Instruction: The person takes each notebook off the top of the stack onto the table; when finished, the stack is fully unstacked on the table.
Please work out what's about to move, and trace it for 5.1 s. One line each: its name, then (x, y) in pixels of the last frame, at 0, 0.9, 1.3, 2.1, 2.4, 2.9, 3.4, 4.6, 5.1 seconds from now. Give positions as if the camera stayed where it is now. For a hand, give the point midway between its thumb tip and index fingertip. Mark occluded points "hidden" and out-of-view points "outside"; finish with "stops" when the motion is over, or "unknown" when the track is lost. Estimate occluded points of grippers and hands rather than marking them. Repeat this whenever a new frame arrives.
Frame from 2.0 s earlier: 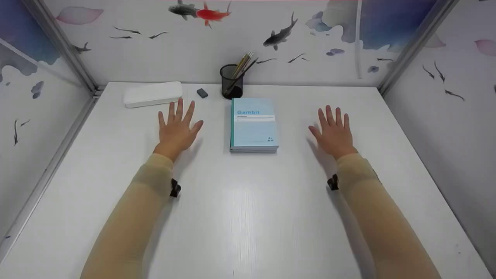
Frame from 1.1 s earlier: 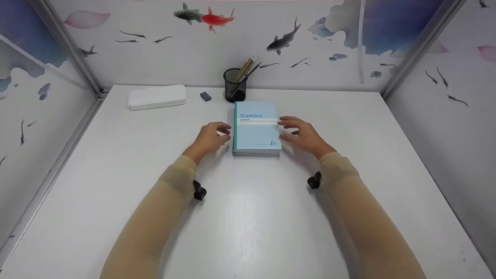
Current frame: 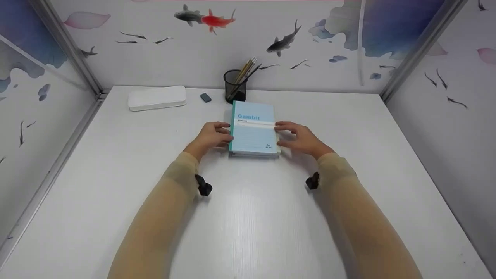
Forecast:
light blue notebook: (253, 126) (245, 128) (227, 127) (205, 133) stops
left hand: (237, 133) (227, 133) (208, 132) (188, 138) (190, 139) (192, 145) (194, 144) (241, 136) (239, 137)

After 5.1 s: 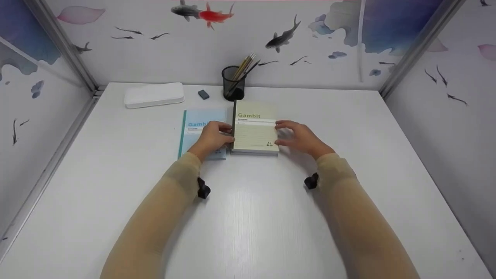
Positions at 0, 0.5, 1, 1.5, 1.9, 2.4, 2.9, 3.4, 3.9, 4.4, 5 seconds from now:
beige notebook with black spine: (255, 126) (255, 125) (253, 124) (240, 121) (211, 118) (169, 120) (151, 129) (151, 134) (149, 137) stops
left hand: (238, 134) (237, 132) (234, 130) (221, 129) (193, 129) (152, 131) (134, 139) (133, 141) (135, 146) (136, 150) (166, 136)

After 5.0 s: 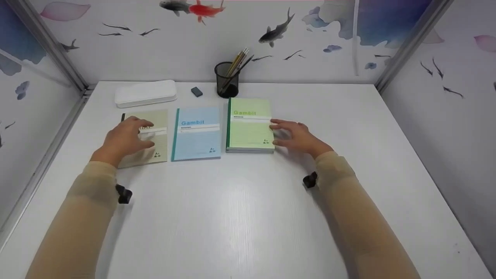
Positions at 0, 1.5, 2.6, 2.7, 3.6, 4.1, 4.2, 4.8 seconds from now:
light green notebook: (250, 123) (250, 123) (250, 123) (250, 123) (252, 123) (254, 125) (255, 125) (270, 124)
left hand: (159, 136) (234, 134) stops
right hand: (275, 136) (275, 134) (273, 126) (273, 127) (276, 126) (279, 127) (280, 127) (296, 126)

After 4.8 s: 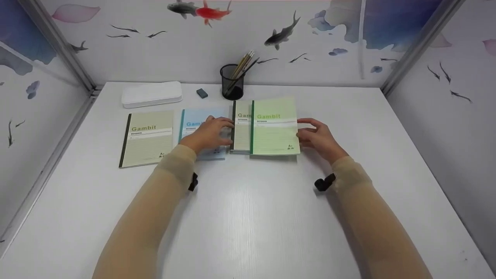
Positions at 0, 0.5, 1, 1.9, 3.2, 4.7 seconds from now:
light green notebook: (274, 126) (296, 124) (307, 129) (306, 133) stops
right hand: (300, 129) (322, 129) (333, 131) (324, 139) (297, 135) (278, 129)

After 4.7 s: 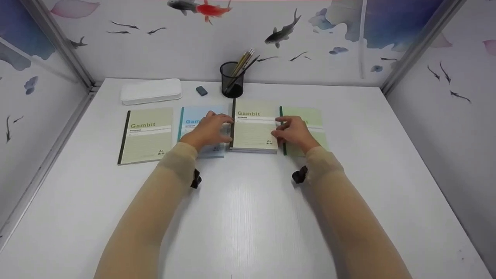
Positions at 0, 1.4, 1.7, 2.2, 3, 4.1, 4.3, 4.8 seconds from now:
beige notebook with black spine: (254, 124) (273, 127) (283, 125) (306, 125) (353, 131) (354, 136) stops
right hand: (277, 128) (297, 128) (307, 127) (330, 128) (377, 133) (372, 142) stops

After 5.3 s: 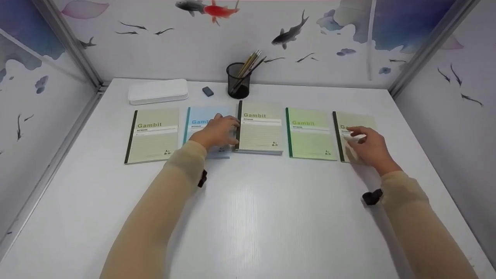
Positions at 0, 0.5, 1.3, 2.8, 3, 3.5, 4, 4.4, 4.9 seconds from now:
beige notebook with black spine: (260, 126) (260, 126) (260, 126) (264, 127) (265, 128) (271, 132) (272, 144) (270, 156) (269, 178)
right hand: (350, 137) (319, 131) (287, 126) (288, 126) (290, 126) (298, 133) (298, 143) (296, 156) (294, 173)

